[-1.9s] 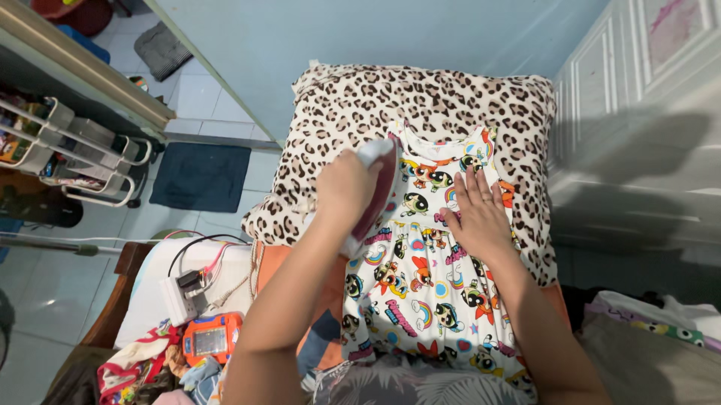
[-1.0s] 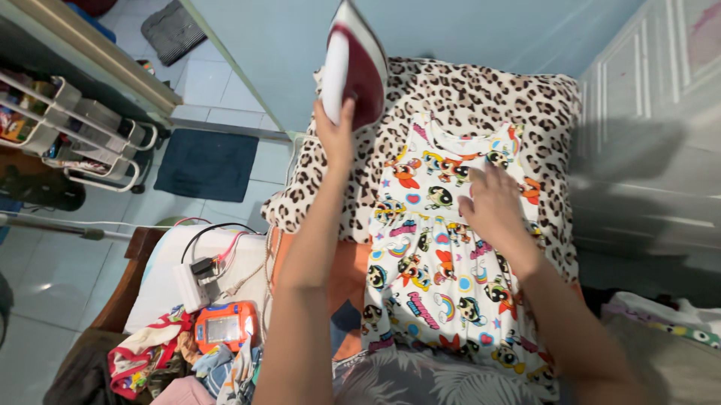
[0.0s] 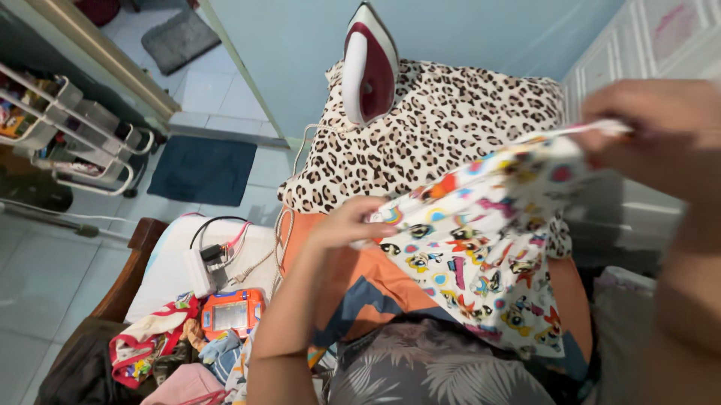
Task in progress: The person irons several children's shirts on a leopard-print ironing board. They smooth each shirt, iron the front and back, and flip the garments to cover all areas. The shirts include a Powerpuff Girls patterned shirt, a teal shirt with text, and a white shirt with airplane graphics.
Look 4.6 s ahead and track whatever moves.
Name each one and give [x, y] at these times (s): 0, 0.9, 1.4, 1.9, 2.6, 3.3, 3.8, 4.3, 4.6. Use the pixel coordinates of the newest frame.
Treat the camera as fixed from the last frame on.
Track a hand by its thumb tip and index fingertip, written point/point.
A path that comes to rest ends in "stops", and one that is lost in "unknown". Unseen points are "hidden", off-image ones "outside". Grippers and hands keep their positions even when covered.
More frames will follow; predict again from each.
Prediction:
white Powerpuff Girls patterned dress: [490, 231] [484, 209] [485, 206] [469, 218] [467, 211] [467, 240] [485, 234] [490, 228] [475, 228]
left hand: [391, 233]/[394, 223] [372, 25]/[364, 26] [450, 59]/[447, 58] [389, 230]/[367, 218] [359, 285]/[366, 276] [386, 226]/[377, 216] [460, 90]/[451, 92] [474, 87]/[469, 84] [464, 107]/[451, 91]
right hand: [574, 139]/[577, 122] [663, 197]/[666, 193] [583, 177]/[592, 184] [573, 257]/[564, 243] [535, 291]/[531, 269] [556, 239]/[565, 241] [549, 184]/[559, 189] [568, 174]/[571, 183] [560, 176]/[563, 183]

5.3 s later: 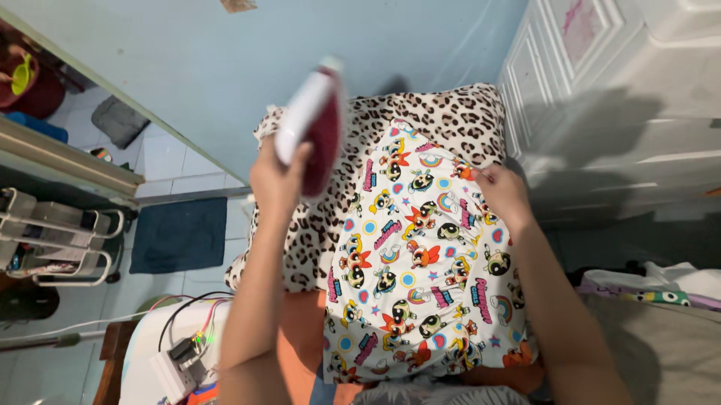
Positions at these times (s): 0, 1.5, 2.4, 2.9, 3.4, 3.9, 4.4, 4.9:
maroon and white clothes iron: [313, 130] [393, 221] [367, 234] [379, 165] [377, 233] [369, 244] [425, 258] [395, 280]
left hand: [305, 148]/[285, 139] [405, 207]/[390, 192] [371, 234]/[347, 236] [387, 141]/[367, 148] [381, 226]/[356, 232] [375, 223]/[350, 225] [448, 244]/[425, 226] [395, 285]/[372, 256]
right hand: [477, 173]/[484, 178] [414, 145]/[434, 148] [404, 114]/[408, 115] [406, 110]/[412, 109] [412, 118]/[418, 116] [477, 160]/[483, 160] [490, 161]/[487, 165] [488, 163]/[486, 169]

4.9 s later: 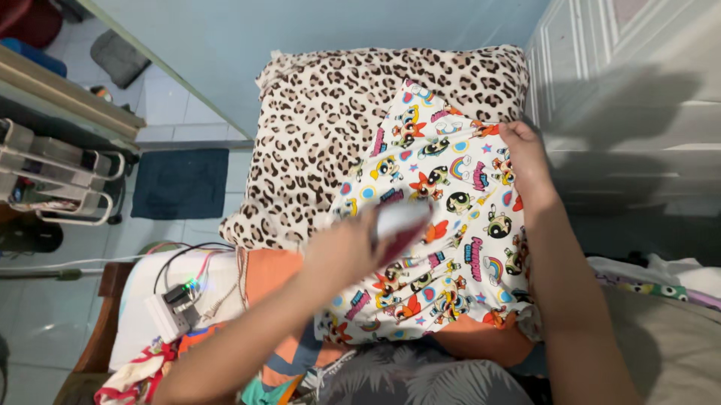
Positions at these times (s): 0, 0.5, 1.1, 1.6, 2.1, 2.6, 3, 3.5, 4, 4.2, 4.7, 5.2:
maroon and white clothes iron: [389, 234] [369, 260] [297, 83] [299, 93] [293, 98] [293, 98] [293, 98] [293, 98] [293, 98] [293, 98] [325, 97] [368, 164]
white Powerpuff Girls patterned dress: [439, 223] [432, 221] [424, 213] [424, 213] [436, 224] [454, 135] [445, 126] [431, 129] [429, 138] [442, 146] stops
left hand: [388, 239]/[368, 210] [373, 261]/[358, 229] [288, 92]/[264, 92] [306, 130]/[291, 119] [393, 128]/[378, 115] outside [409, 130]/[424, 99] [339, 183]/[326, 180] [330, 214]/[333, 201] [325, 191]/[301, 179] [319, 118]/[295, 106] [384, 160]/[355, 148]
right hand: [502, 125]/[498, 132] [495, 127]/[494, 134] [491, 124]/[496, 133] [482, 129]/[489, 131] [492, 166]/[496, 153] [534, 65]/[528, 53] [476, 144]/[476, 125] [485, 198]/[467, 174] [496, 238]/[483, 213] [492, 237]/[481, 213] [487, 228]/[478, 210] [489, 236]/[483, 226]

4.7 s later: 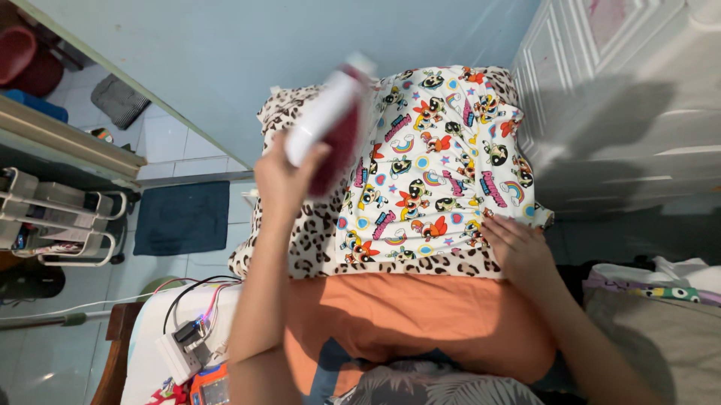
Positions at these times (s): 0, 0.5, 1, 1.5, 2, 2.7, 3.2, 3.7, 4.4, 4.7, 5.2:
maroon and white clothes iron: [330, 129] [374, 189] [360, 172] [380, 163] [370, 195] [372, 239] [379, 179] [374, 172] [348, 230] [335, 247] [303, 96]
left hand: [326, 149]/[301, 139] [390, 185]/[360, 175] [378, 161]/[349, 153] [401, 157]/[374, 141] [383, 187]/[352, 177] [380, 233]/[361, 203] [391, 170]/[370, 157] [388, 164]/[361, 154] [361, 220]/[329, 212] [348, 230]/[319, 218] [303, 126]/[284, 124]
right hand: [493, 244]/[482, 227] [496, 252]/[489, 243] [496, 251]/[488, 241] [493, 248]/[485, 240] [493, 246]/[485, 238] [459, 272]/[440, 253] [457, 273]/[439, 254] [457, 273]/[438, 253] [456, 269]/[437, 251] [455, 268]/[442, 251] [401, 294]/[383, 277]

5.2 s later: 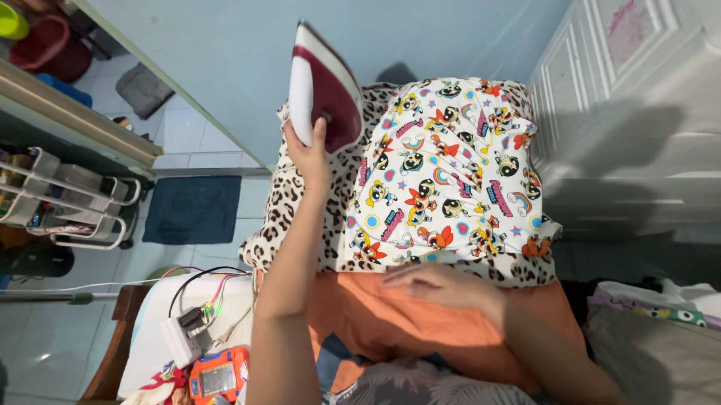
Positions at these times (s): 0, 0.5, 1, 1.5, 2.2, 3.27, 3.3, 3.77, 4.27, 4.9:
maroon and white clothes iron: [324, 92] [327, 109] stops
white Powerpuff Girls patterned dress: [448, 172] [447, 177] [470, 177] [532, 204] outside hidden hidden hidden hidden hidden
left hand: [322, 121]/[304, 118] [344, 175]/[318, 171] [396, 151]/[384, 156] [369, 144]/[379, 137] outside outside/[278, 399] outside outside outside outside
right hand: [406, 292]/[389, 274] [526, 198]/[532, 195] [543, 179]/[531, 178] [718, 245]/[699, 250] outside outside outside outside outside [299, 386]/[283, 381]

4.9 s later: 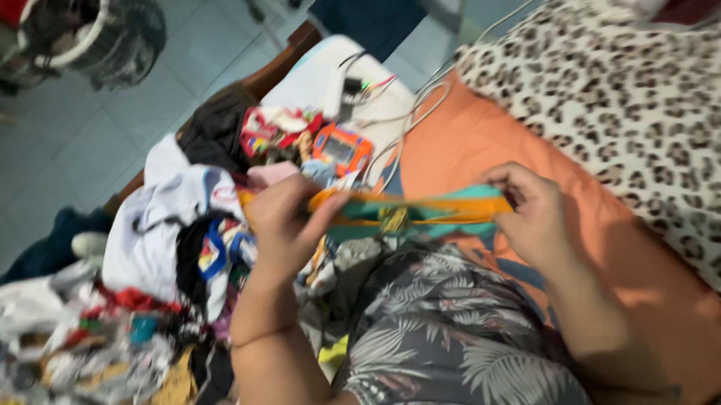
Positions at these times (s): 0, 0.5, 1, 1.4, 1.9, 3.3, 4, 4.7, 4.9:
maroon and white clothes iron: [682, 11] [682, 11] [682, 11] [682, 11] [682, 11] outside outside outside outside
teal T-shirt with orange trim: [406, 214] [604, 241] outside outside outside outside stops
left hand: [345, 193]/[321, 195] [409, 137]/[432, 114] outside [682, 77]/[711, 52] [571, 135]/[550, 128] outside outside outside outside
right hand: [484, 207]/[477, 190] outside outside outside outside outside outside stops

